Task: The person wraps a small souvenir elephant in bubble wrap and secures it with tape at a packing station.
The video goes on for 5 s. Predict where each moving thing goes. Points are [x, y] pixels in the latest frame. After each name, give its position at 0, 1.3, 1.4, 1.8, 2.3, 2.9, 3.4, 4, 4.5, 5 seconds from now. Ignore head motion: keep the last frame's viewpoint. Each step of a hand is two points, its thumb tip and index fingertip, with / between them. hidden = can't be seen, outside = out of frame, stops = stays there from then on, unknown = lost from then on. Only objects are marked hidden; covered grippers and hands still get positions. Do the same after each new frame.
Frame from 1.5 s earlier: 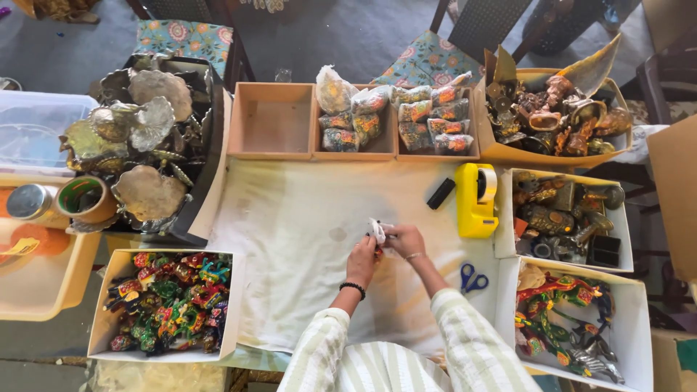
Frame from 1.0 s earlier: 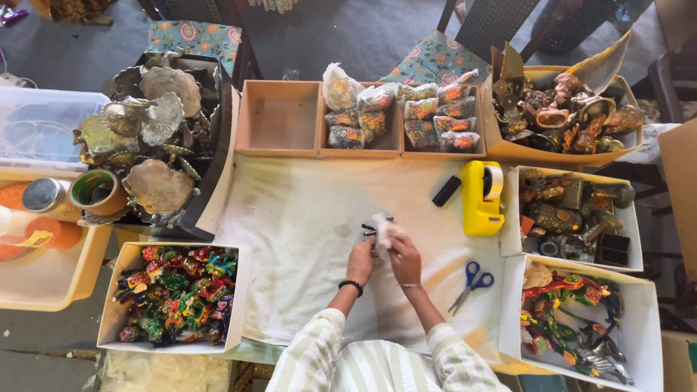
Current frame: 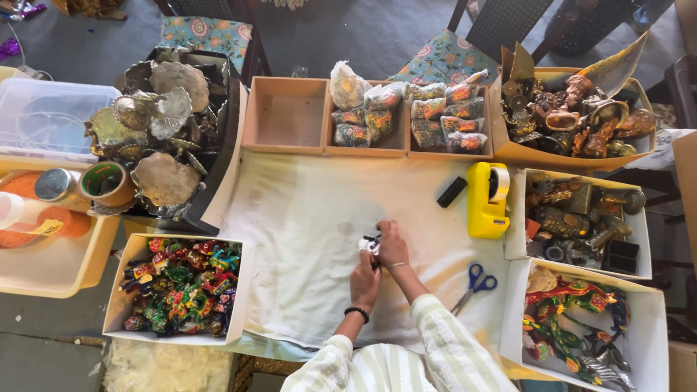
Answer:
small black and red painted animal figurine: [372, 247] [397, 249] [397, 249] [399, 250] [395, 253] [381, 240] [388, 247] [394, 253] [393, 246] [404, 249]
small white wiping cloth: [368, 245] [399, 250] [401, 252] [401, 253] [397, 251] [382, 242] [392, 232] [402, 239] [399, 231] [416, 242]
left hand: [379, 263]/[371, 258] [401, 270]/[393, 235] [404, 271]/[394, 236] [404, 274]/[397, 239] [402, 277]/[391, 238] [388, 250]/[378, 234] [405, 266]/[382, 235] [405, 278]/[391, 239] [407, 267]/[390, 236] [404, 267]/[404, 240]
right hand: [376, 243]/[375, 228] [400, 254]/[394, 236] [400, 256]/[396, 237] [410, 267]/[403, 232] [388, 254]/[389, 228] [380, 243]/[381, 236] [403, 242]/[399, 237] [405, 252]/[406, 246] [395, 253]/[399, 249] [409, 258]/[412, 259]

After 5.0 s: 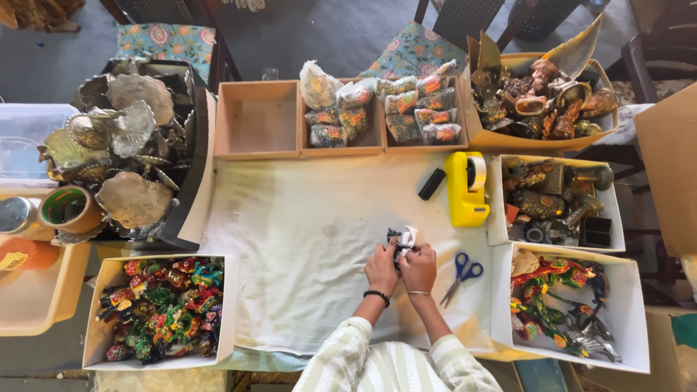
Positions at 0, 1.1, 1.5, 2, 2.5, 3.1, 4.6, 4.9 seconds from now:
small black and red painted animal figurine: [395, 246] [389, 246] [388, 248] [381, 252] [380, 252] [380, 249] [381, 244] [374, 248]
small white wiping cloth: [407, 238] [378, 249] [375, 241] [390, 235] [391, 232] [378, 235] [397, 211] [383, 236]
left hand: [397, 265]/[395, 238] [378, 257]/[372, 242] [377, 260]/[373, 254] [379, 260]/[374, 253] [378, 260]/[372, 253] [375, 261]/[371, 254] [369, 251]/[364, 246] [370, 253]/[366, 247]
right hand: [401, 255]/[405, 256] [387, 259]/[388, 255] [383, 256]/[382, 238] [402, 247]/[400, 230] [402, 238]/[403, 225] [393, 241]/[393, 230] [414, 229]/[414, 217] [377, 239]/[378, 232]

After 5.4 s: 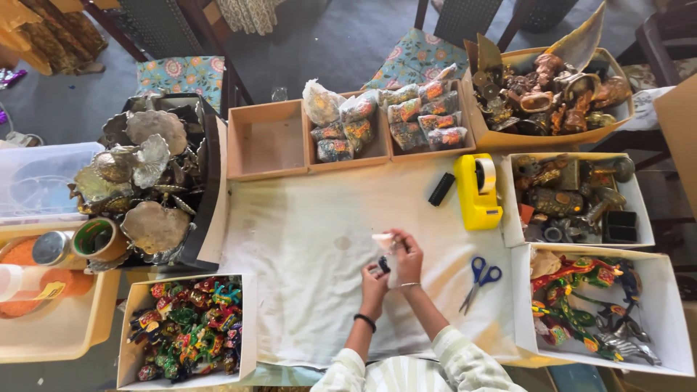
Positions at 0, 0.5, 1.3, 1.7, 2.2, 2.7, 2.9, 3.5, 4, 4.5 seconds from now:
small black and red painted animal figurine: [383, 265] [391, 281] [366, 242] [389, 269] stops
small white wiping cloth: [384, 242] [380, 266] [399, 285] [402, 304] [425, 309] hidden hidden hidden hidden hidden
left hand: [389, 272]/[378, 263] [384, 279]/[389, 270] [362, 259]/[342, 244] [338, 311]/[340, 298] [336, 349]/[340, 338] outside outside outside outside outside
right hand: [394, 239]/[390, 233] [389, 255]/[387, 272] [406, 263]/[397, 265] [411, 277]/[400, 278] [435, 278]/[424, 274] [368, 279]/[365, 273] outside outside outside outside

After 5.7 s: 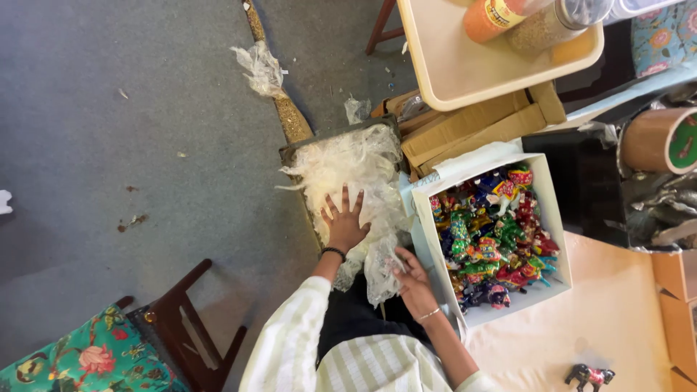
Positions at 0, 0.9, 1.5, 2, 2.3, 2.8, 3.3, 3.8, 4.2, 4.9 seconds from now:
narrow piece of clear bubble wrap: [382, 272] [491, 327] outside outside outside outside [451, 361] [383, 294] hidden hidden
left hand: [369, 227]/[363, 194] [459, 287]/[466, 289] outside outside outside outside/[585, 383] [437, 336]/[443, 321] [377, 291]/[374, 274] [380, 271]/[372, 266] [374, 290]/[360, 271]
right hand: [394, 274]/[394, 251] [543, 326]/[552, 318] outside outside outside outside [474, 384]/[458, 361] [390, 303]/[386, 283] [398, 284]/[399, 283] [402, 293]/[396, 284]

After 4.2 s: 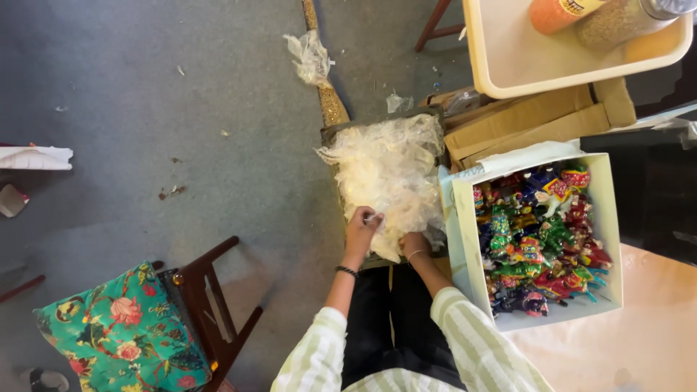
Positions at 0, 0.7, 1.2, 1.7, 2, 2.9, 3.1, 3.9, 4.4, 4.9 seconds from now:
left hand: [380, 217]/[373, 213] [371, 235]/[360, 217] [383, 229]/[390, 204] [394, 233]/[395, 211] [402, 230]/[399, 197] [384, 247]/[388, 232] [384, 242]/[384, 232] [390, 223]/[403, 204] [392, 223]/[393, 205] [399, 226]/[403, 210]
right hand: [401, 245]/[402, 244] [401, 247]/[397, 237] [397, 246]/[382, 235] [396, 215]/[394, 207] [390, 228]/[394, 233] [396, 236]/[400, 223] [400, 241]/[401, 231] [407, 242]/[402, 232] [383, 229]/[387, 227] [402, 270]/[403, 270]

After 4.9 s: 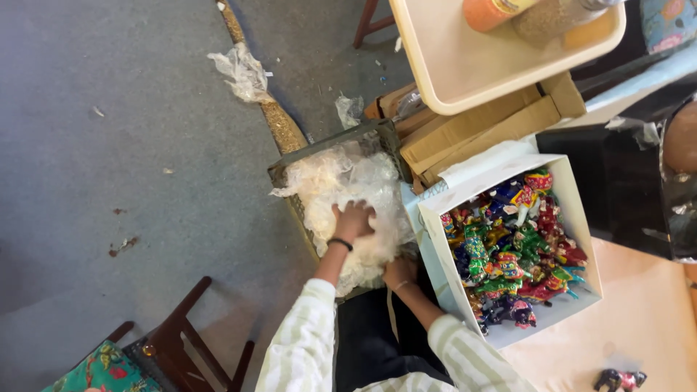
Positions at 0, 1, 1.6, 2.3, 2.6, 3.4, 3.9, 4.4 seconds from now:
wide piece of clear bubble wrap: [357, 223] [352, 156] [439, 300] outside outside outside outside outside
left hand: [373, 231]/[373, 213] [312, 150]/[315, 146] [410, 318]/[416, 305] unknown
right hand: [385, 271]/[386, 271] [381, 264]/[385, 261] [455, 330]/[452, 314] outside outside outside outside outside

